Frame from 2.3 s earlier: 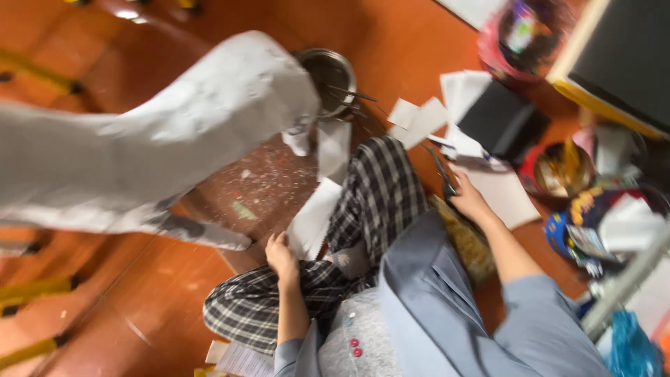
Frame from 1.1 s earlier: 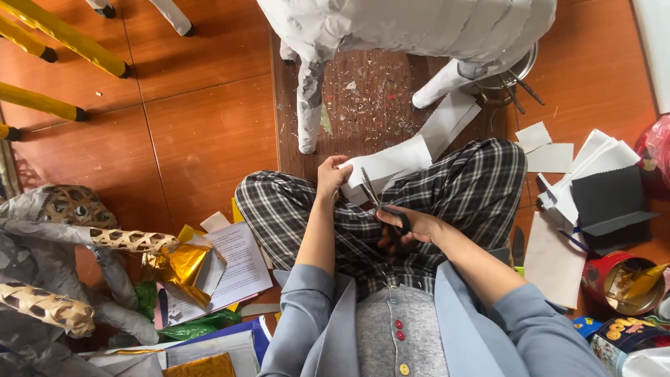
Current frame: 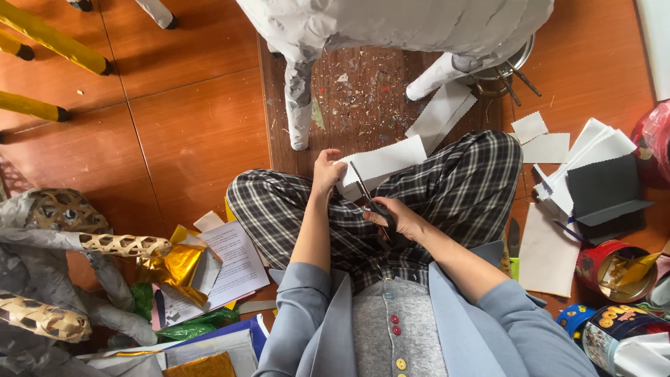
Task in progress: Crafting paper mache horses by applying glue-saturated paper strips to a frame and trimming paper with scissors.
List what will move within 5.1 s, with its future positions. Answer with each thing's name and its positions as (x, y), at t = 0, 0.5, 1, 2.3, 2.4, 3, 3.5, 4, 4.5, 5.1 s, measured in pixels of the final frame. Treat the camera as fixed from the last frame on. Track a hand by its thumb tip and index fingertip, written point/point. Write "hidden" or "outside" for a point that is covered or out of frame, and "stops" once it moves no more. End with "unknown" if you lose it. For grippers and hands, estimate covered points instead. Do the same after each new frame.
black-handled scissors: (374, 205) (374, 203) (517, 227) (518, 173) stops
white paper strip with serrated edge: (384, 161) (383, 163) (383, 165) (373, 151) (373, 152) (375, 151) (378, 150) (370, 150) stops
dark glue stick: (508, 87) (508, 87) hidden hidden hidden (497, 55) (443, 92) (534, 97) (386, 150) (387, 150)
white paper strip: (440, 114) (440, 114) (440, 114) (454, 100) (477, 100) (510, 108) stops
left hand: (345, 164)/(339, 151) (344, 164)/(338, 151) (348, 163)/(346, 160) (337, 166)/(332, 163) (337, 166)/(333, 164) (344, 163)/(341, 155) (340, 152)/(345, 148) (337, 136)/(343, 127) (337, 132)/(340, 105) (340, 138)/(340, 105)
right hand: (363, 214)/(363, 209) (362, 209)/(362, 204) (507, 229)/(531, 210) (498, 91)/(493, 92) (516, 97)/(515, 97) (483, 66)/(492, 53) (438, 93)/(436, 96) (509, 137)/(498, 131) (426, 190)/(416, 173) (422, 188)/(414, 171)

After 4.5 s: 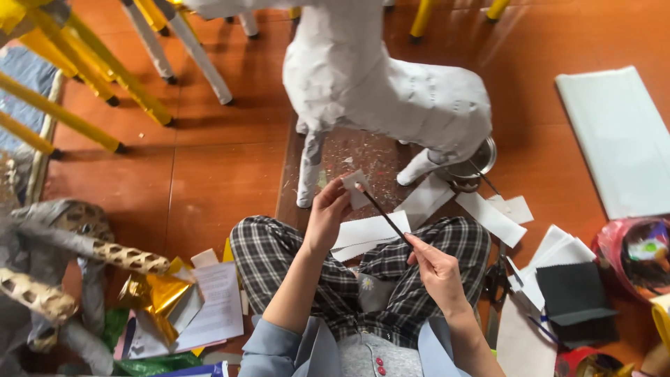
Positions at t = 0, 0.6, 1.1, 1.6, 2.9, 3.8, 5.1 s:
white paper mache horse: (377, 92) (377, 92) (377, 92) (377, 92) (377, 92) (379, 87) (378, 72)
small white paper piece: (356, 188) (357, 193) (348, 182) (361, 195) (362, 189) (353, 123) hidden
dark glue stick: (384, 215) (383, 213) (379, 226) (391, 201) hidden hidden hidden
left hand: (348, 191)/(353, 174) (350, 197)/(353, 174) (340, 189)/(341, 166) (353, 201)/(356, 178) (349, 191)/(356, 177) (344, 130)/(286, 109) (346, 134)/(290, 103)
right hand: (415, 252)/(407, 235) (411, 249)/(405, 231) (410, 257)/(404, 239) (414, 234)/(414, 219) (370, 200)/(366, 196) (350, 127)/(357, 124) (351, 135)/(402, 74)

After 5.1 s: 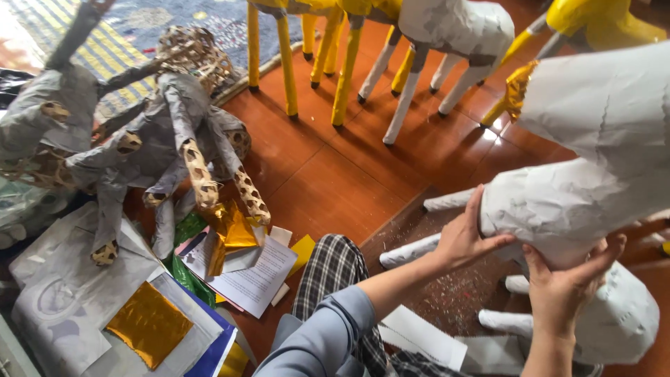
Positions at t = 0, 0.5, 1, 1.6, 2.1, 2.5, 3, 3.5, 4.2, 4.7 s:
white paper mache horse: (586, 220) (579, 231) (586, 230) (593, 231) (610, 225) stops
white paper strip with serrated edge: (424, 335) (424, 335) (424, 335) (424, 335) (424, 335) (424, 335) (440, 328) (439, 331) (432, 319) (432, 319)
left hand: (509, 242)/(476, 184) (509, 230)/(484, 177) (515, 226)/(486, 176) (510, 225)/(483, 176) (465, 217)/(462, 194) (398, 251)/(399, 242) (411, 312)/(411, 306) (404, 315)/(404, 302) (402, 309)/(401, 295) (406, 299)/(406, 293)
right hand: (517, 247)/(621, 241) (556, 257)/(583, 250) (486, 248)/(489, 238) (495, 255)/(496, 240) (477, 266)/(479, 254) (462, 301)/(462, 293) (461, 340)/(460, 341) (489, 351)/(494, 350) (540, 374)/outside outside

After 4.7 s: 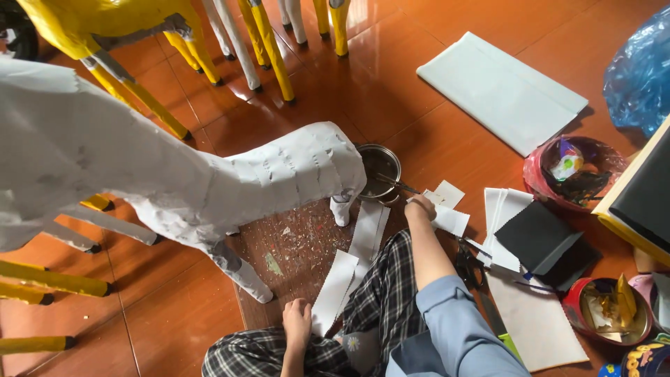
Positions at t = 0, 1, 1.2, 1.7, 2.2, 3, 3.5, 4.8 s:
dark glue stick: hidden hidden hidden hidden hidden (302, 302) (317, 270) hidden
white paper strip: (447, 218) (318, 319) (301, 328) (297, 320) (291, 307) (289, 283) (301, 288) (261, 289)
left hand: (309, 302)/(305, 299) (309, 305)/(307, 299) (290, 314)/(289, 308) (283, 313)/(288, 302) (279, 310)/(283, 293) (275, 289)/(276, 268) (283, 295)/(285, 269) (260, 298)/(274, 282)
right hand: (411, 201)/(415, 202) (338, 269)/(335, 275) (369, 193)/(369, 191) (386, 190)/(384, 184) (362, 210)/(354, 215) (357, 299)/(343, 291) (341, 289)/(336, 278) (395, 256)/(387, 252)

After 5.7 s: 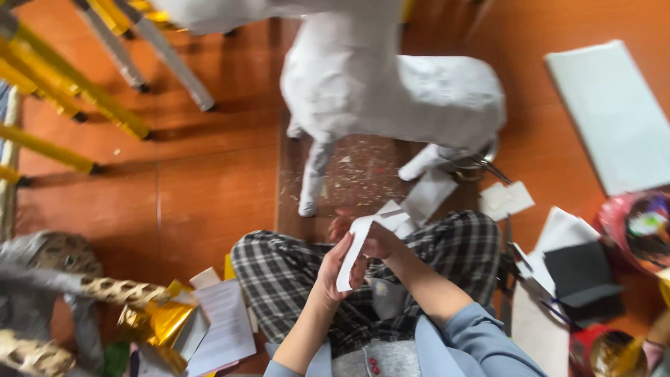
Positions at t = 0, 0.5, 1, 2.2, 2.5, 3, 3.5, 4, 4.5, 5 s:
white paper strip: (356, 246) (348, 172) (332, 172) (306, 154) (306, 162) (327, 169) (330, 166) stops
left hand: (345, 233)/(361, 244) (318, 208)/(312, 184) (338, 183)/(318, 163) (335, 176)/(323, 165) (312, 176)/(305, 164) (330, 191)/(328, 182) (342, 171)/(321, 152) (341, 166)/(323, 154) (338, 162)/(325, 154) (341, 166)/(308, 142)
right hand: (354, 243)/(334, 216) (356, 175)/(354, 165) (349, 168)/(346, 167) (319, 172)/(320, 154) (321, 171)/(321, 149) (324, 190)/(341, 172) (346, 166)/(342, 161) (335, 170)/(335, 148) (338, 151)/(329, 155) (360, 160)/(347, 141)

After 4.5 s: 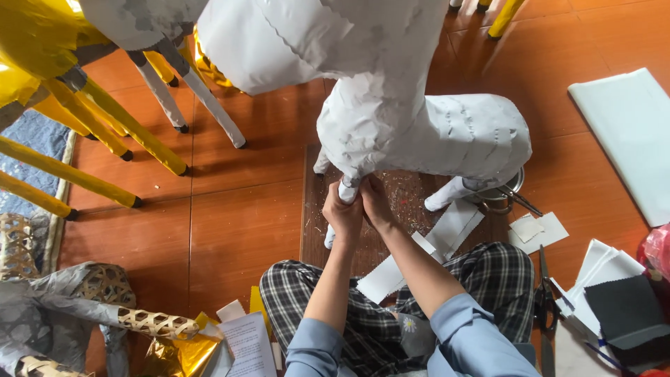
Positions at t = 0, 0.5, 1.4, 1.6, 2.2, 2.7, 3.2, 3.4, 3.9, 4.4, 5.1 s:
white paper mache horse: (414, 126) (414, 126) (414, 126) (411, 121) (385, 122) (444, 57) (386, 125) (372, 135) (361, 127) (344, 135) (344, 135)
white paper strip: (349, 191) (350, 188) (350, 188) (347, 195) (330, 196) (362, 79) (317, 128) (309, 137) (297, 137) (278, 154) (278, 154)
printed paper sheet: (247, 346) (247, 346) (247, 346) (247, 346) (247, 346) (247, 346) (247, 346) (247, 346) (247, 346) (247, 346) (229, 367)
left hand: (360, 188)/(347, 180) (362, 191)/(331, 170) (354, 223)/(327, 202) (354, 233)/(321, 208) (341, 231)/(331, 221) (339, 238)/(327, 204) (304, 212)/(302, 206) (294, 204)/(294, 204) (274, 188)/(281, 188) (256, 287)/(254, 283) outside/(242, 372)
right hand: (359, 177)/(350, 181) (382, 186)/(368, 167) (365, 200)/(372, 175) (418, 230)/(418, 228) (426, 197)/(427, 194) (444, 209)/(438, 191) (419, 217)/(411, 216) (405, 211)/(399, 213) (391, 198)/(388, 200) (410, 214)/(400, 215) (395, 228)/(396, 240)

